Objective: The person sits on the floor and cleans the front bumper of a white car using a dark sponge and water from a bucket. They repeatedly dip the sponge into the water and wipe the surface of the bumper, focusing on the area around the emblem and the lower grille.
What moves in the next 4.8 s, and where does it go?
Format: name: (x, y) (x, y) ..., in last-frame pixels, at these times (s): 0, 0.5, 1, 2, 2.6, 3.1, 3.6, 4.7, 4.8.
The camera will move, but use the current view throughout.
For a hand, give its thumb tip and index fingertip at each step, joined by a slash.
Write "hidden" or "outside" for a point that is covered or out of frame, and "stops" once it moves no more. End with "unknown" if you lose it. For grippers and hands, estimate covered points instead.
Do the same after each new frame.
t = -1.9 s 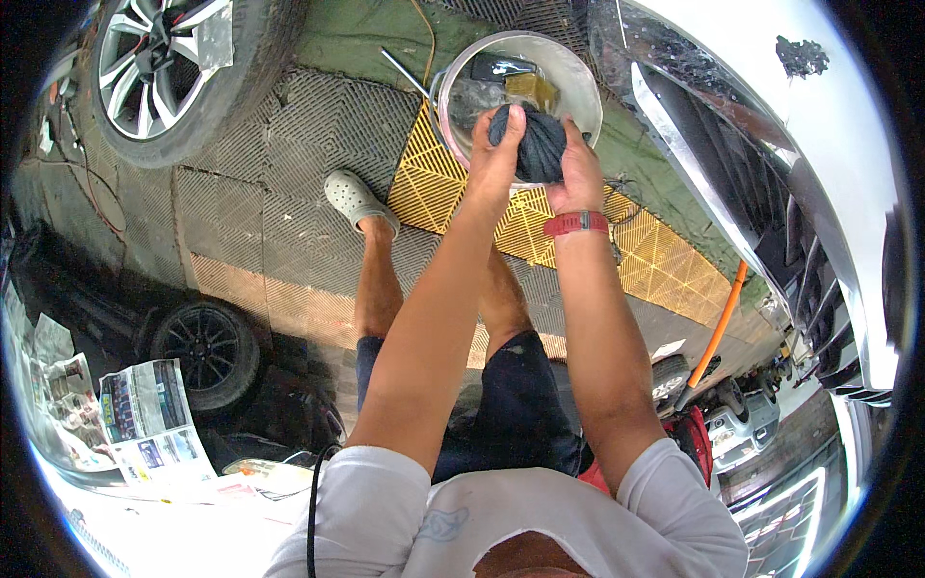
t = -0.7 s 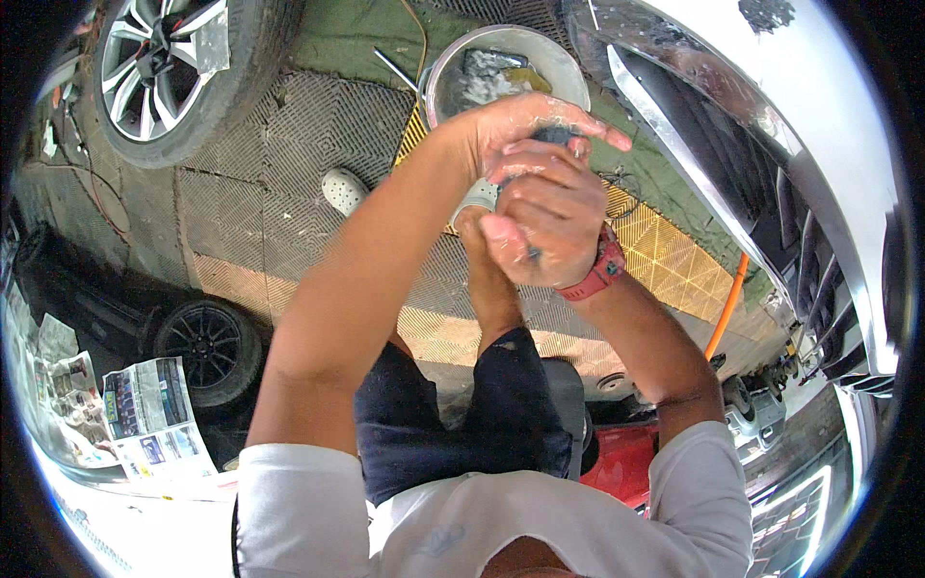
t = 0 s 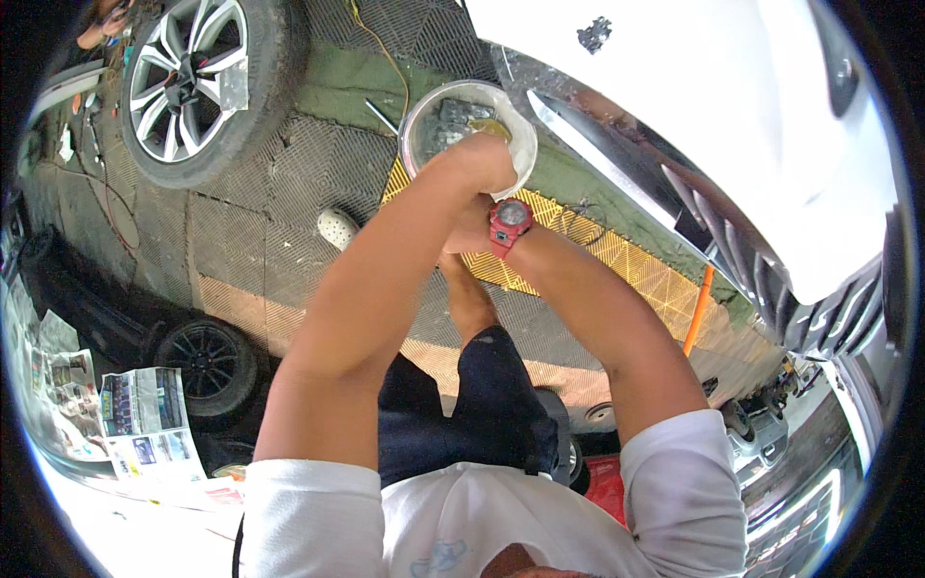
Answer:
dark grey cleaning cloth: (456, 199) (437, 226) (456, 260) (585, 417) (667, 522) outside hidden (528, 232) (525, 246)
left hand: (501, 178)/(497, 173) (401, 202)/(414, 177) (426, 286)/(401, 274) (542, 455)/(568, 413) outside/(595, 506) outside unknown
right hand: (416, 233)/(407, 216) (471, 253)/(474, 210) (513, 296)/(516, 261) (619, 422)/(613, 359) unknown

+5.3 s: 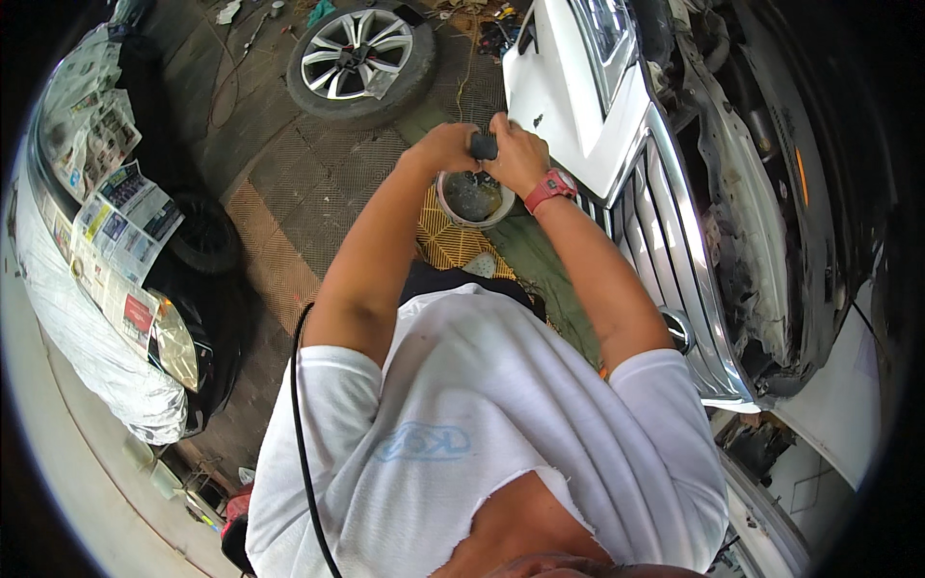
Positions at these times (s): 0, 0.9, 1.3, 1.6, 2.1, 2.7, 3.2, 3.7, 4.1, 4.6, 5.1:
dark grey cleaning cloth: (483, 146) (492, 178) (588, 114) (554, 32) (562, 163) (542, 87) (519, 148) (533, 105) (565, 132) (541, 153) (535, 200)
left hand: (472, 165)/(470, 145) (492, 169)/(480, 159) (608, 139)/(605, 110) (587, 36)/(565, 13) (590, 176)/(565, 150) (544, 80)/(541, 62) (525, 141)/(513, 142) (542, 82)/(527, 84) (586, 126)/(562, 109) (554, 139)/(539, 136) (558, 230)/(533, 196)
right hand: (488, 159)/(498, 129) (579, 126)/(588, 107) (618, 81)/(622, 55) (613, 83)/(617, 58) (616, 91)/(623, 70) (620, 94)/(635, 85) (619, 89)/(631, 78) (620, 90)/(626, 75) (624, 94)/(628, 79) (620, 91)/(628, 79) (539, 126)/(542, 120)

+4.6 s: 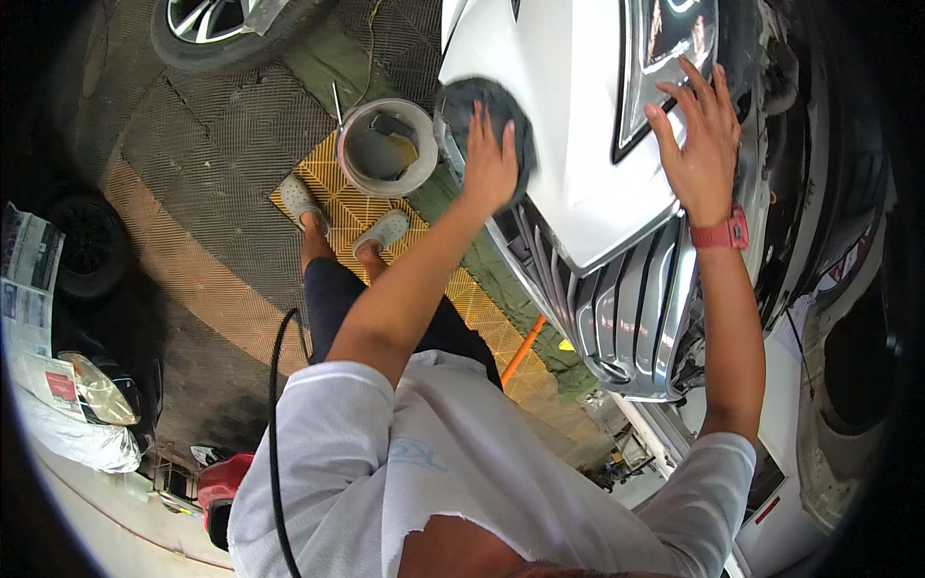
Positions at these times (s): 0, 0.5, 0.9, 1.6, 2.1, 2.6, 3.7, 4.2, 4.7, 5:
dark grey cleaning cloth: (487, 137) (494, 302) (410, 247) (433, 336) (400, 321) (226, 553) outside outside hidden hidden
left hand: (512, 125)/(484, 107) (522, 348)/(490, 287) (392, 246)/(409, 230) (415, 311)/(410, 260) (441, 386)/(432, 373) (172, 494)/(195, 492) (141, 530)/(119, 536) outside unknown
right hand: (651, 109)/(665, 89) (508, 148)/(514, 136) (439, 212)/(416, 205) (418, 395)/(390, 383) (465, 295)/(396, 286) outside unknown

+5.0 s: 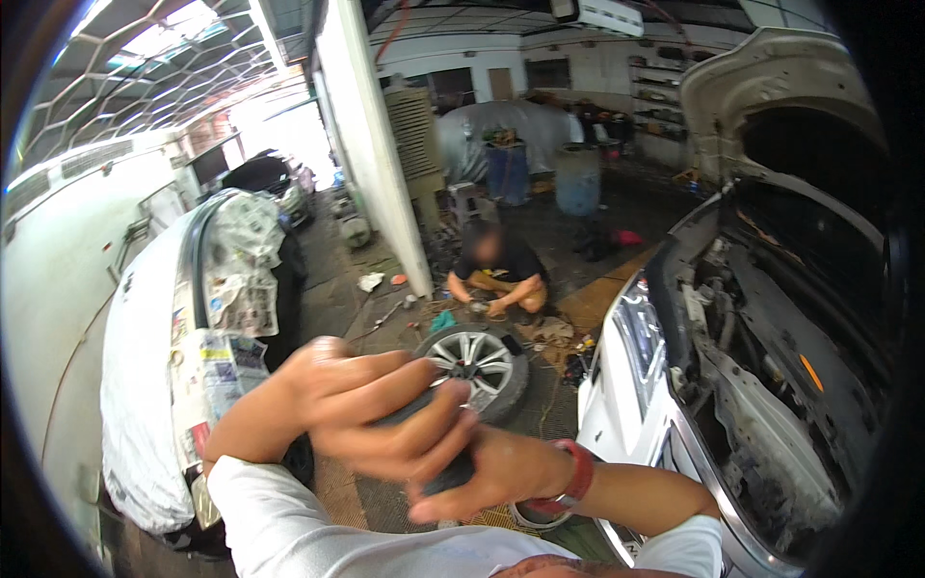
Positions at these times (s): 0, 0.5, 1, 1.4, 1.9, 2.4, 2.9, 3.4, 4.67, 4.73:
dark grey cleaning cloth: (434, 433) (521, 468) (537, 462) (532, 453) (520, 466) (505, 486) (502, 472) (508, 476) (505, 467) (506, 468)
left hand: (440, 403)/(459, 420) (512, 461)/(511, 459) (522, 464)/(526, 457) (517, 463)/(519, 452) (506, 467)/(505, 457) (504, 482)/(501, 476) (497, 485)/(485, 486) (496, 466)/(495, 468) (459, 452)/(447, 447) (455, 455)/(444, 449)
right hand: (417, 517)/(415, 493) (511, 475)/(519, 462) (534, 469)/(541, 449) (534, 465)/(538, 444) (537, 457)/(549, 453) (522, 476)/(526, 468) (514, 474)/(516, 459) (518, 472)/(527, 449) (554, 463)/(556, 446) (555, 462)/(555, 446)

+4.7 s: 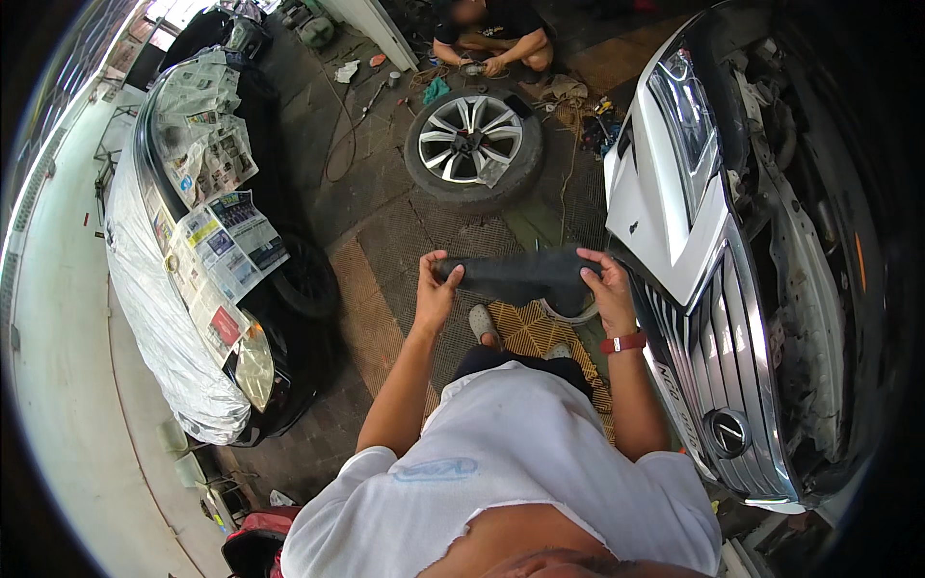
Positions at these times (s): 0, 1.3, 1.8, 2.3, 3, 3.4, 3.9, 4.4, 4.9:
dark grey cleaning cloth: (523, 277) (584, 319) (595, 325) (600, 294) (569, 269) (522, 252) (529, 246) (522, 297) (567, 288)
right hand: (582, 270)/(580, 249) (624, 309)/(627, 311) (607, 302)/(608, 303) (641, 298)/(637, 267) (628, 248)/(629, 241) (627, 247)/(626, 229) (623, 241)/(631, 221) (579, 321)/(589, 308) (608, 277)/(607, 261)

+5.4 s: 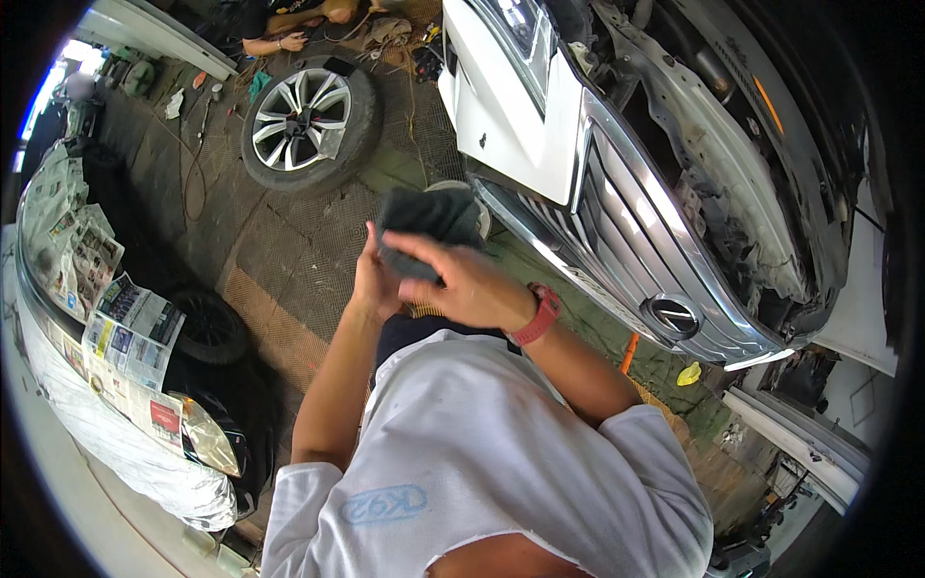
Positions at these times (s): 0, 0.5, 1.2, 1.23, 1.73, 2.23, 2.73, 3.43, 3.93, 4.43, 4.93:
dark grey cleaning cloth: (426, 228) (567, 129) (566, 112) (556, 126) (512, 152) (478, 106) (479, 159) (456, 116) (468, 174) (434, 243) (404, 251)
left hand: (373, 226)/(411, 221) (592, 112)/(554, 81) (589, 99)/(555, 74) (586, 118)/(550, 92) (536, 126)/(499, 121) (488, 93)/(471, 84) (486, 146)/(469, 144) (458, 108)/(448, 106) (467, 163)/(461, 160) (434, 215)/(435, 223) (402, 215)/(404, 247)
right hand: (413, 275)/(400, 235) (627, 307)/(637, 279) (606, 198)/(605, 173) (599, 179)/(597, 156) (546, 74)/(543, 38) (546, 83)/(544, 43) (553, 94)/(558, 57) (562, 95)/(569, 60) (561, 89)/(563, 55) (519, 96)/(524, 63) (404, 236)/(421, 227)

